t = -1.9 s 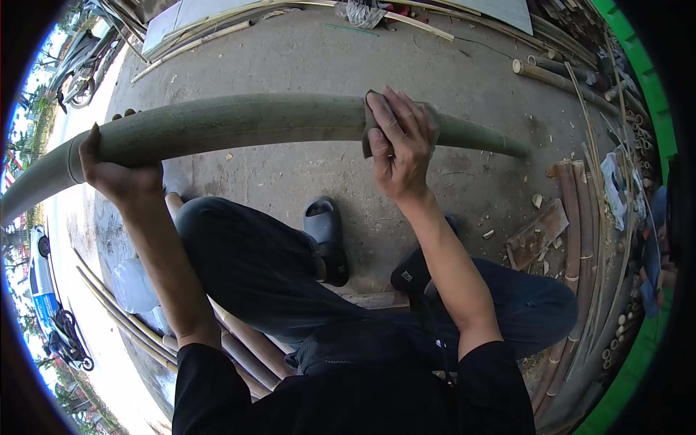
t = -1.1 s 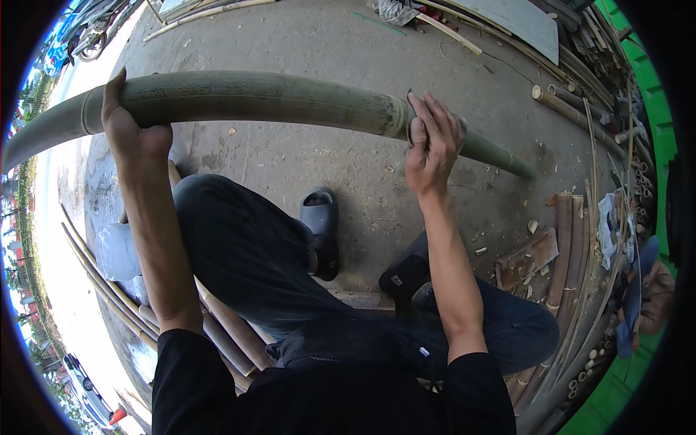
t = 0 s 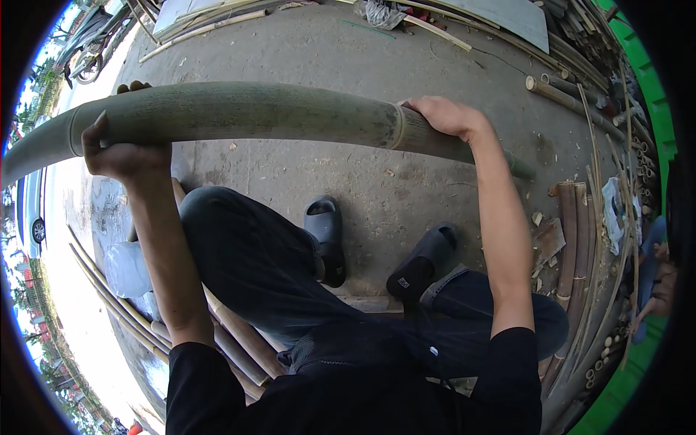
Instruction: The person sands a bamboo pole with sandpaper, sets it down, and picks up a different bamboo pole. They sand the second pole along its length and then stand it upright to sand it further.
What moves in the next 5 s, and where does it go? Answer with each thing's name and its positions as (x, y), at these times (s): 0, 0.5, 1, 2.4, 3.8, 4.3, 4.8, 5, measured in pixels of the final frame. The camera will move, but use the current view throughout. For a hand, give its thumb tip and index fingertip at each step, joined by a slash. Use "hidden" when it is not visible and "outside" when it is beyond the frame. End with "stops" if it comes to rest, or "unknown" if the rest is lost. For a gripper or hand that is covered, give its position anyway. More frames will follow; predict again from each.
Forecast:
green bamboo pole: (299, 112) (291, 113) (294, 126) (292, 132) (164, 74) (40, 238) (31, 221) (28, 216)
sandpaper sheet: (411, 108) (403, 120) (386, 143) (380, 123) (435, 31) (551, 124) (549, 144) (549, 150)
left hand: (100, 126)/(121, 88) (90, 143)/(107, 89) (121, 98)/(130, 93) (102, 115)/(120, 89) unknown
right hand: (405, 101)/(389, 107) (370, 142)/(387, 127) (365, 179)/(386, 115) (373, 108)/(370, 122) (430, 39)/(425, 25) (552, 116)/(554, 108) unknown

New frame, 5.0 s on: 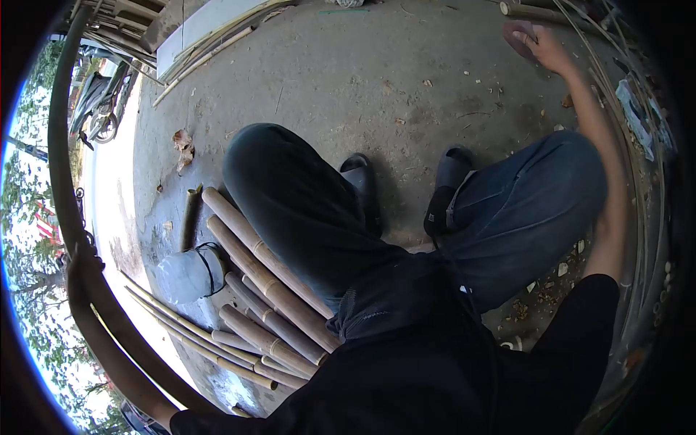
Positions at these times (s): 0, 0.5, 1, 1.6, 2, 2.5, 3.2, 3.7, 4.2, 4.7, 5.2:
green bamboo pole: (74, 234) (222, 290) (217, 265) (211, 236) stops
sandpaper sheet: (520, 38) hidden hidden hidden hidden hidden hidden hidden hidden hidden outside
brownish bamboo pole: (542, 14) (542, 14) (542, 14) (542, 14) (542, 14) (542, 14) (552, 15) (545, 24) (450, 16) (417, 25) outside
left hand: (78, 246)/(89, 243) (238, 298)/(232, 300) (307, 291)/(312, 286) unknown
right hand: (513, 34)/(517, 32) (563, 184)/(568, 193) (544, 200)/(550, 208) (510, 197)/(518, 207) (494, 156)/(503, 168) (481, 97)/(493, 104) (488, 2)/outside (500, 15)/(489, 3) (374, 20)/(359, 12) outside outside

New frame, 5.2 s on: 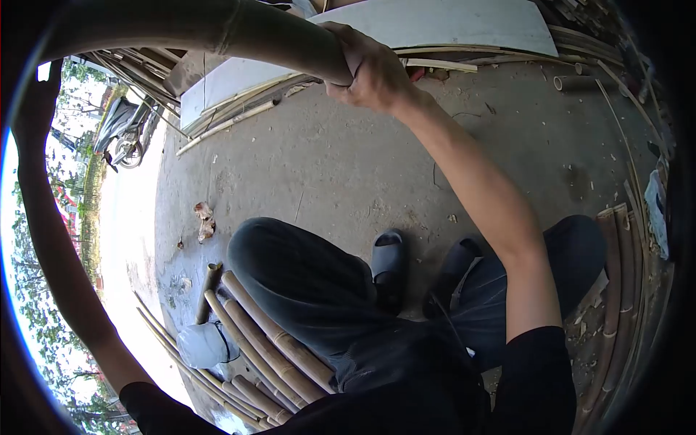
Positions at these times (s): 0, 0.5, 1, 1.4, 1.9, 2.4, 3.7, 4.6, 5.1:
sandpaper sheet: (346, 57) (290, 148) (413, 180) (406, 176) (405, 177) (407, 179) (308, 165) (400, 177) (408, 178)
brownish bamboo pole: (234, 27) (302, 153) (315, 144) (313, 137) (318, 135) (327, 137) stops
right hand: (321, 87)/(321, 29) (259, 179)/(244, 124) (401, 168)/(405, 161) (401, 175)/(401, 165) (402, 179)/(402, 167) (400, 171)/(398, 166) (301, 176)/(303, 152) (401, 179)/(397, 168) (410, 180)/(409, 168)

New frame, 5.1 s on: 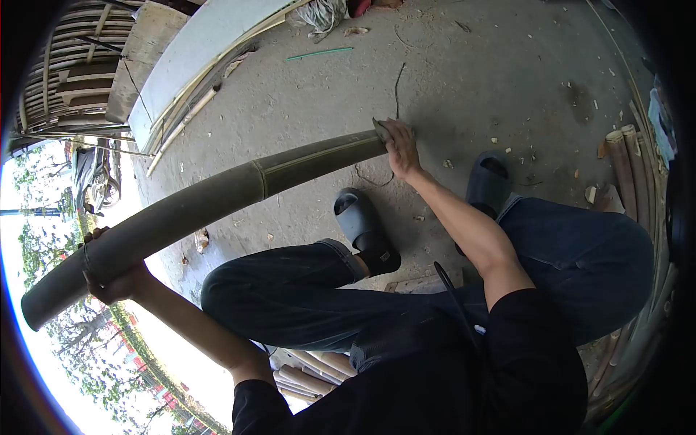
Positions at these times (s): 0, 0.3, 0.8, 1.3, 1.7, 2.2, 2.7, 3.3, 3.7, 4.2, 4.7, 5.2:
sandpaper sheet: (385, 134) (287, 173) (240, 196) (263, 186) (371, 138) (388, 134) (388, 134) (375, 135) (363, 136) (365, 127) (382, 120) (346, 138)
brownish bamboo pole: (246, 184) (247, 183) (229, 197) (237, 192) (243, 189) (243, 188) (244, 188) (240, 183) stops
left hand: (87, 274)/(87, 236) (86, 274)/(86, 235) (86, 287)/(85, 244) (88, 285)/(87, 243) (91, 283)/(87, 246) (94, 272)/(95, 237) (95, 276)/(94, 237) (90, 264)/(93, 232) (97, 262)/(100, 237) (92, 261)/(96, 239) (96, 245)/(105, 237) (95, 244)/(103, 234)
right hand: (387, 136)/(383, 121) (288, 192)/(278, 160) (246, 217)/(235, 179) (269, 214)/(255, 179) (367, 150)/(366, 125) (387, 142)/(388, 123) (382, 135)/(385, 124) (380, 131)/(378, 121) (369, 133)/(367, 125) (370, 122)/(368, 120) (379, 122)/(383, 109) (338, 157)/(344, 126)

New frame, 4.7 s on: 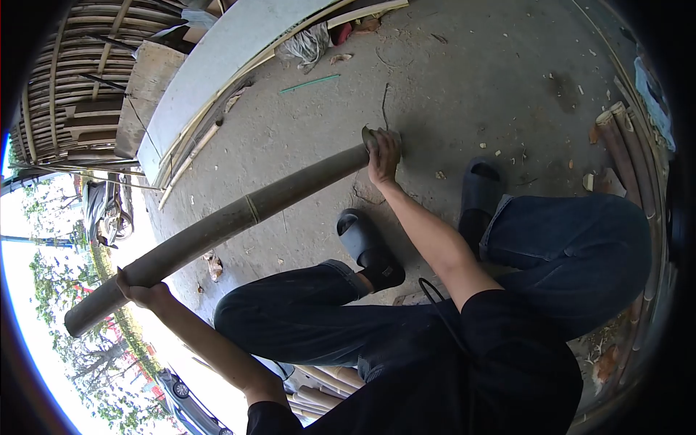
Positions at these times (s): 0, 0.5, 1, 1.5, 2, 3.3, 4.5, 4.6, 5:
sandpaper sheet: (371, 141) (337, 162) (263, 201) (237, 210) (283, 195) (329, 173) (359, 167) (301, 188) (332, 169)
left hand: (115, 269)/(123, 263) (114, 268)/(121, 260) (110, 274)/(116, 265) (109, 285)/(114, 264) (112, 307)/(103, 261) (112, 292)/(113, 254) (113, 287)/(115, 255) (111, 289)/(112, 258) (115, 273)/(119, 252)
right hand: (368, 143)/(371, 130) (331, 181)/(334, 151) (259, 230)/(247, 207) (225, 231)/(219, 207) (275, 198)/(265, 184) (315, 163)/(329, 181) (353, 159)/(355, 159) (287, 182)/(296, 183) (324, 168)/(326, 160)

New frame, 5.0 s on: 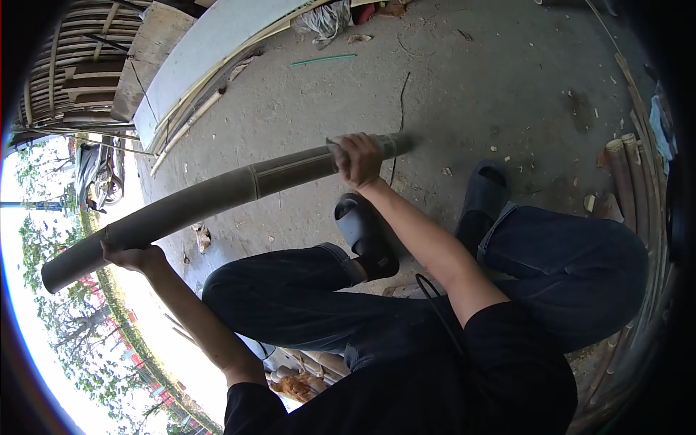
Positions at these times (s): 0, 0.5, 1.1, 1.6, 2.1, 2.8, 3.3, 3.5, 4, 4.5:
sandpaper sheet: (341, 152) (232, 188) (364, 152) (381, 144) (383, 143) (347, 156) (353, 153) (245, 185) (305, 170) (360, 159)
brownish bamboo pole: (245, 184) (234, 193) (243, 189) stops
left hand: (101, 247)/(106, 224) (99, 251)/(103, 223) (109, 237)/(119, 220) (116, 233)/(127, 220) (118, 230)/(129, 217) (115, 237)/(125, 220) (112, 239)/(120, 216) (109, 241)/(118, 215) (111, 239)/(122, 220) (116, 234)/(126, 220)
right hand: (334, 150)/(336, 142) (217, 192)/(217, 175) (351, 145)/(352, 147) (376, 141)/(373, 138) (378, 139)/(383, 130) (332, 151)/(337, 152) (338, 144)/(348, 155) (237, 190)/(244, 171) (297, 165)/(299, 157) (353, 162)/(354, 142)

